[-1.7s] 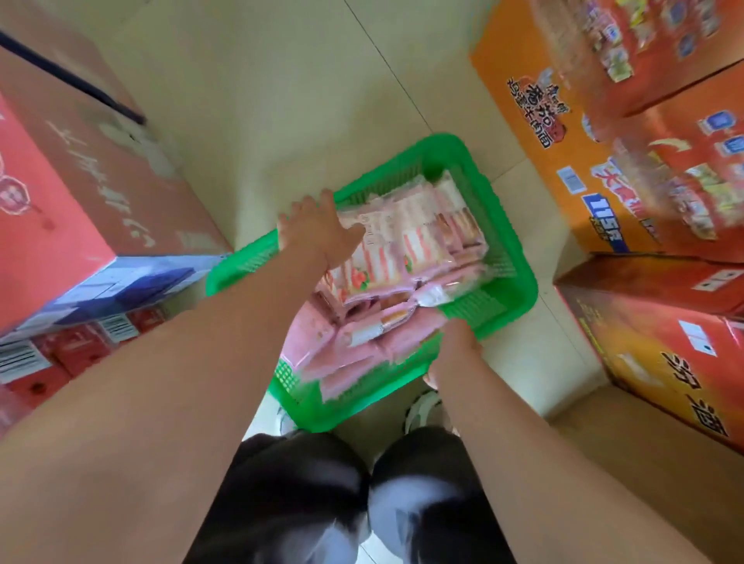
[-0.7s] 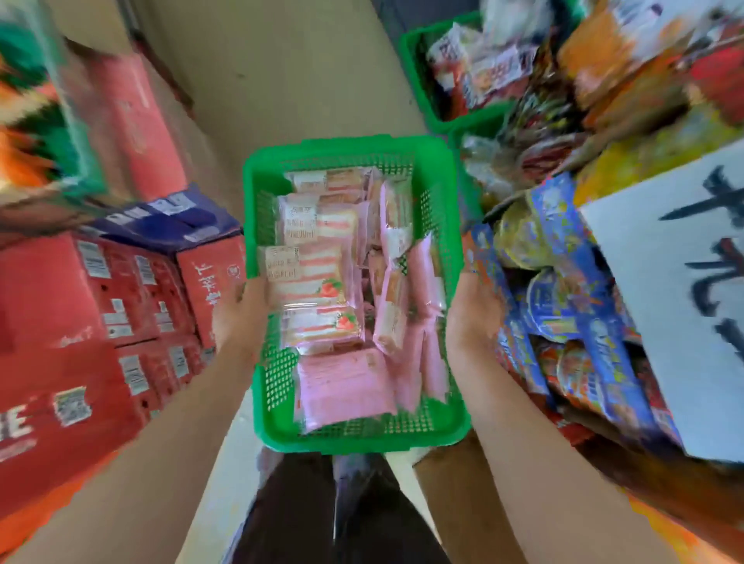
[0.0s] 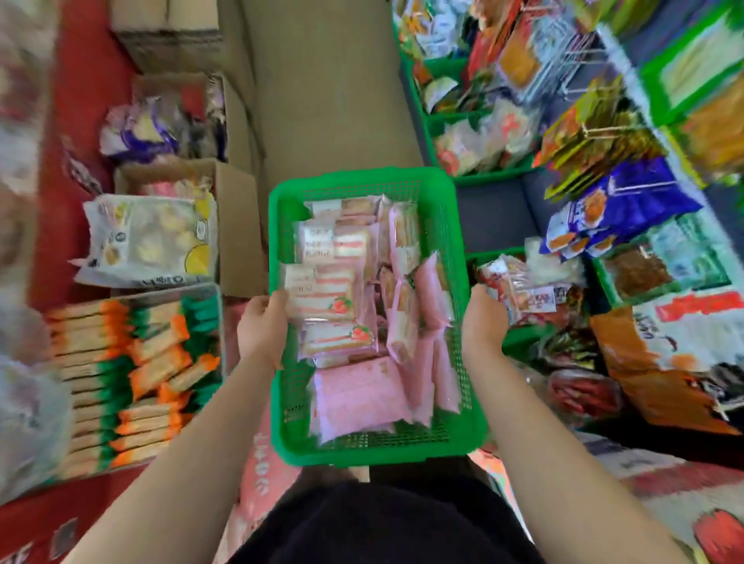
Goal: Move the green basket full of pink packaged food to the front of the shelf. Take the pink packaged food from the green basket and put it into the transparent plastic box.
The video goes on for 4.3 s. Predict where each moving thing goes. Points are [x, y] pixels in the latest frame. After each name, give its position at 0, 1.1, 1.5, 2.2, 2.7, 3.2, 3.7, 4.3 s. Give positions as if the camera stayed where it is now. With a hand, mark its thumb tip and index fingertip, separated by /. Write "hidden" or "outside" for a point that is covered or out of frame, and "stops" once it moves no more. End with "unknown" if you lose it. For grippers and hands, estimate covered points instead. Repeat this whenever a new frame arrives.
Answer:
green plastic basket: [374, 316] outside outside outside outside outside outside outside
pink strawberry sandwich packet: [322, 292] [322, 292] [322, 292] [322, 292] [322, 292] [322, 292] outside outside
left hand: [278, 291]/[282, 301] outside outside outside outside outside outside outside
right hand: [477, 292]/[465, 301] outside outside outside outside outside outside outside

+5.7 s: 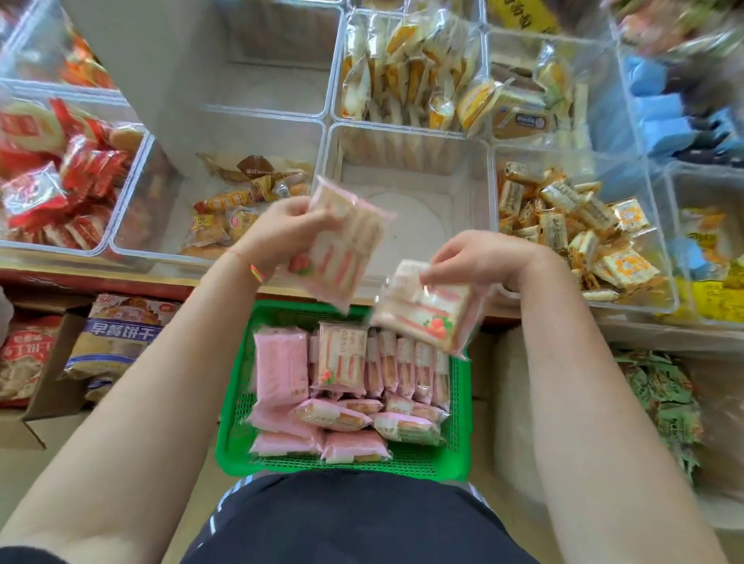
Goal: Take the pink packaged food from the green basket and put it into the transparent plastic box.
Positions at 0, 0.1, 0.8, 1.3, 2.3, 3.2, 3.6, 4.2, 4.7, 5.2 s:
pink strawberry sandwich packet: [339, 244] [334, 212] [343, 193] [392, 224] [387, 266] [360, 259] stops
pink strawberry sandwich packet: [428, 307] [423, 260] [350, 253] [368, 266] stops
pink strawberry sandwich packet: [342, 357] [342, 357] [342, 357] [342, 357] [342, 357] [345, 358] [357, 359] [403, 237] [365, 230] [368, 243]
left hand: [337, 222]/[337, 225] [331, 200]/[328, 197] [328, 203]/[315, 192] [368, 239]/[365, 226] [383, 259]/[379, 260] [327, 343]/[325, 348] [326, 348]/[331, 348] [326, 231]/[334, 228] [374, 265]/[357, 270] [370, 259]/[359, 250]
right hand: [420, 278]/[430, 292] [418, 240]/[425, 253] [372, 263]/[367, 256] [392, 238]/[416, 227] [389, 253]/[374, 262] [366, 345]/[369, 348] [351, 352]/[360, 356] [411, 231]/[409, 226] [385, 236]/[370, 226] [367, 248]/[361, 238]

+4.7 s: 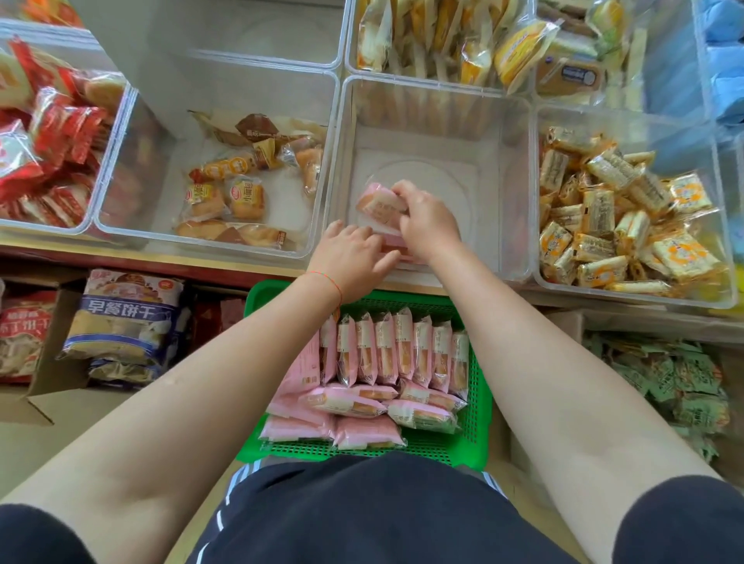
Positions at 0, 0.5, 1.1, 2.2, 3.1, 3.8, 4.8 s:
pink strawberry sandwich packet: [382, 206] [386, 219] stops
pink strawberry sandwich packet: [303, 366] [303, 366] [303, 366] [316, 341] [356, 315] [390, 328] [415, 163]
left hand: [396, 249]/[374, 253] [391, 243]/[378, 230] [358, 258]/[347, 276] [310, 331]/[302, 316] [338, 307]/[353, 314] [393, 335]/[372, 317] [395, 235]/[387, 214]
right hand: [407, 214]/[391, 202] [386, 227]/[378, 215] [409, 256]/[395, 268] [330, 324]/[345, 320] [372, 321]/[375, 309] [388, 343]/[386, 331] [422, 178]/[422, 170]

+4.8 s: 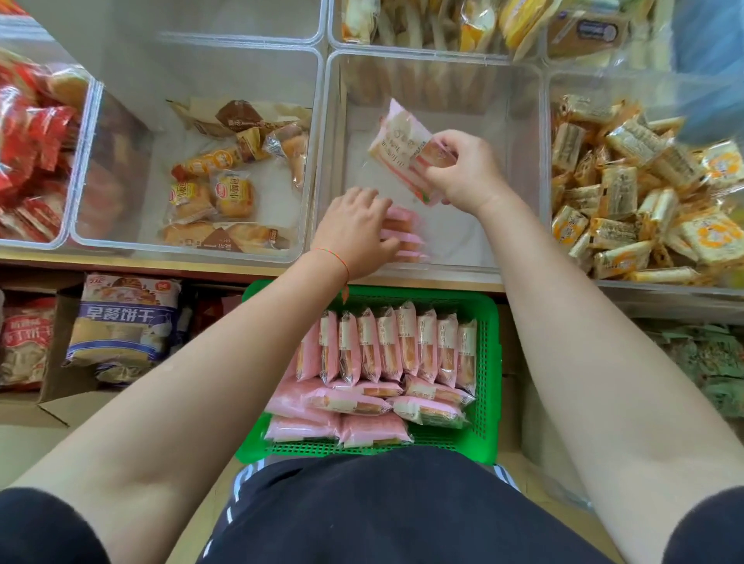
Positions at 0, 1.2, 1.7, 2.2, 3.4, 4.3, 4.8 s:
pink strawberry sandwich packet: [409, 150] [385, 193] stops
pink strawberry sandwich packet: [349, 348] [349, 348] [349, 348] [376, 349] [395, 134] [379, 167] [379, 168]
left hand: [392, 231]/[383, 207] [358, 318]/[336, 340] [319, 367]/[310, 380] [343, 335]/[338, 339] [383, 219]/[374, 194] [377, 218]/[376, 195] [343, 326]/[332, 341]
right hand: [419, 166]/[419, 157] [374, 307]/[364, 321] [369, 373]/[375, 372] [395, 355]/[401, 354] [435, 164]/[413, 141] [410, 179]/[388, 161] [373, 317]/[368, 331]

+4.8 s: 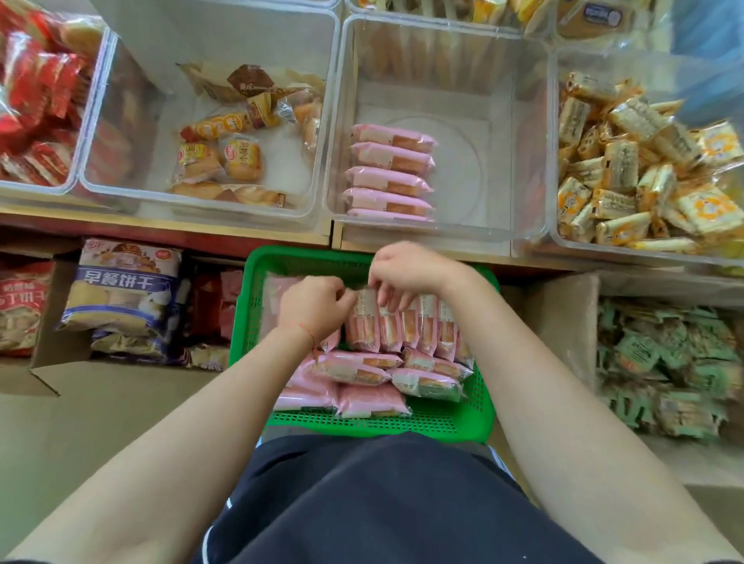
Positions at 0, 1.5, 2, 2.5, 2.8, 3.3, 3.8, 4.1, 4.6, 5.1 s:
pink strawberry sandwich packet: [350, 370] [435, 133] [399, 88] [379, 117] [383, 115] [393, 116] stops
pink strawberry sandwich packet: [372, 359] [372, 359] [372, 359] [372, 359] [372, 359] [372, 359] [372, 359] [355, 363] [359, 365] [362, 363]
left hand: [349, 288]/[337, 305] [366, 143]/[370, 135] [399, 173]/[394, 135] [400, 174]/[394, 138] [404, 172]/[395, 140] [384, 255]/[369, 275] [332, 342]/[331, 346] [327, 335]/[331, 344] [332, 320]/[337, 326] [329, 356]/[329, 347]
right hand: [381, 275]/[376, 290] [435, 153]/[441, 136] [449, 102]/[427, 86] [401, 119]/[394, 113] [416, 137]/[402, 111] [417, 223]/[411, 230] [377, 363]/[369, 335] [392, 360]/[382, 345] [380, 362]/[384, 347] [400, 349]/[392, 353]

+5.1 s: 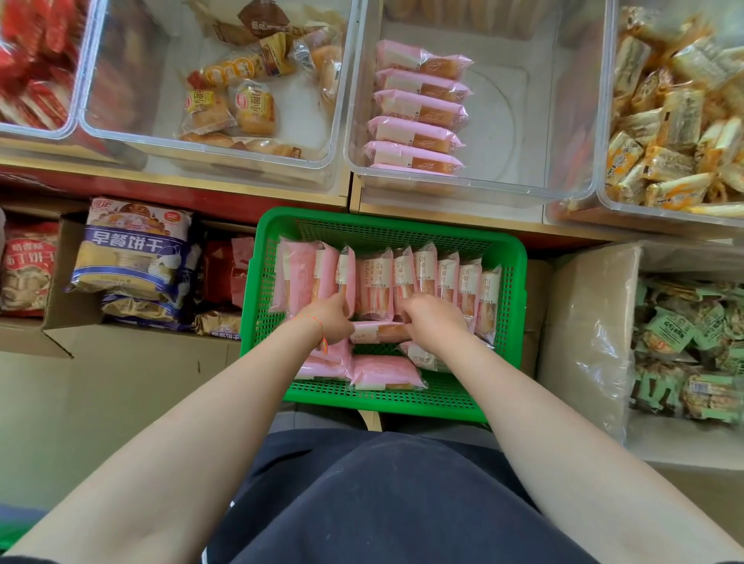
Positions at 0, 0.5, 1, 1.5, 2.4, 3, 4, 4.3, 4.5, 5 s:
pink strawberry sandwich packet: [379, 333] [383, 303] [410, 234] outside [422, 36] stops
pink strawberry sandwich packet: [345, 277] [345, 277] [345, 277] [345, 277] [345, 277] [345, 277] [375, 300] [408, 258] [447, 198] outside
left hand: [344, 324]/[345, 315] [350, 255]/[348, 275] [405, 164]/[401, 201] [411, 77]/[413, 58] [427, 107]/[426, 71] [373, 245]/[360, 262] [384, 290]/[386, 297] [383, 236]/[375, 257] [409, 176]/[404, 210] [427, 95]/[422, 75]
right hand: [419, 319]/[411, 323] [405, 269]/[407, 270] [439, 189]/[432, 207] outside/[532, 5] [463, 46]/[443, 35] [409, 259]/[408, 275] [380, 299]/[379, 288] [419, 246]/[413, 251] [464, 169]/[448, 189] outside

